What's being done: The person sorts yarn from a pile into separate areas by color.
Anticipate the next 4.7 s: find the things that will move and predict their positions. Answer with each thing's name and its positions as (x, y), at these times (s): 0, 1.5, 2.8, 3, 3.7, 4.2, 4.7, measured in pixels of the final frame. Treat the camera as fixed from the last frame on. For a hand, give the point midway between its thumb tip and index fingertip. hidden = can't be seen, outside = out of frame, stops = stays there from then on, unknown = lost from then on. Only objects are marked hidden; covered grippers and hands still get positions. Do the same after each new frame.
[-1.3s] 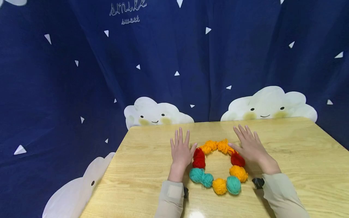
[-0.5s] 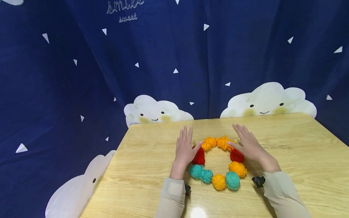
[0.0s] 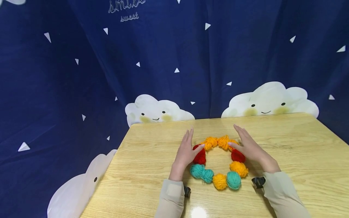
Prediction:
large orange yarn skein: (226, 143) (226, 143) (227, 141) (227, 141) (226, 139) (225, 137) (226, 135)
left hand: (200, 136) (209, 143) (207, 145) stops
right hand: (233, 134) (232, 142) (232, 143) (232, 142) (231, 139) (230, 137) (231, 136)

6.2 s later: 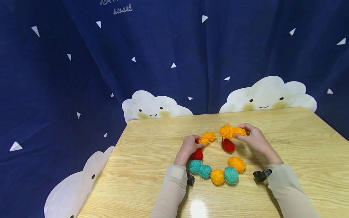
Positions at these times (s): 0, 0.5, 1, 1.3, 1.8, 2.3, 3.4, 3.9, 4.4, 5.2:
large orange yarn skein: (231, 131) (235, 132) (240, 132) (243, 132) (248, 133) (253, 133) (265, 135) (271, 135) (274, 137) (274, 140)
right hand: (236, 132) (240, 132) (245, 133) (248, 133) (253, 134) (258, 133) (270, 135) (277, 136) (281, 137) (280, 139)

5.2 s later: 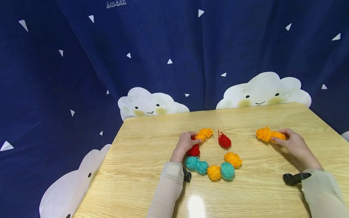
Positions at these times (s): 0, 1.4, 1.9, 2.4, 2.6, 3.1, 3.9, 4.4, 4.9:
small orange yarn skein: (204, 134) (204, 134) (203, 132) (203, 130) (204, 129) (211, 126) (227, 127) (238, 129) (245, 131)
left hand: (201, 137) (200, 137) (199, 135) (198, 133) (199, 132) (206, 129) (221, 130) (232, 131) (239, 132)

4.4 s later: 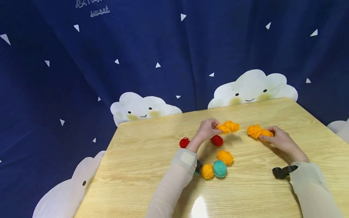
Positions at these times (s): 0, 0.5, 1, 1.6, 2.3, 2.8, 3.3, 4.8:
small orange yarn skein: (228, 127) (236, 128) (241, 131) (245, 134) (246, 138) (243, 139) stops
left hand: (222, 130) (229, 130) (233, 133) (236, 136) (241, 140) (243, 136) (239, 139) (225, 156)

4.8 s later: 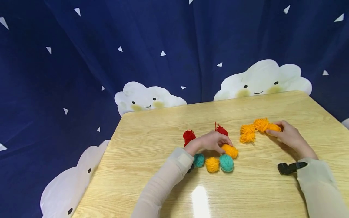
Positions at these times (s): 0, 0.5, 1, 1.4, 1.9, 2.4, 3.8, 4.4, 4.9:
oval orange yarn ball: (231, 151) (228, 143) (231, 139) (243, 136) (257, 136) (262, 136) stops
left hand: (230, 150) (227, 141) (230, 138) (241, 133) (257, 134) (263, 134) (241, 137) (219, 155) (216, 164)

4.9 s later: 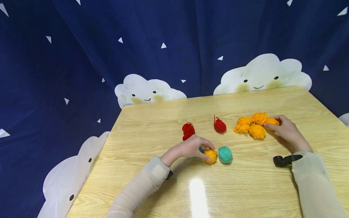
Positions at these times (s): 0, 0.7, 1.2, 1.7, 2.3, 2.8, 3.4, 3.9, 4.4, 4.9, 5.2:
round orange yarn ball: (210, 156) (211, 154) (212, 145) (226, 137) (241, 136) (247, 137) stops
left hand: (213, 155) (213, 153) (214, 143) (229, 136) (244, 134) (252, 137) (253, 135) (241, 129) (203, 128) (193, 132) (192, 135)

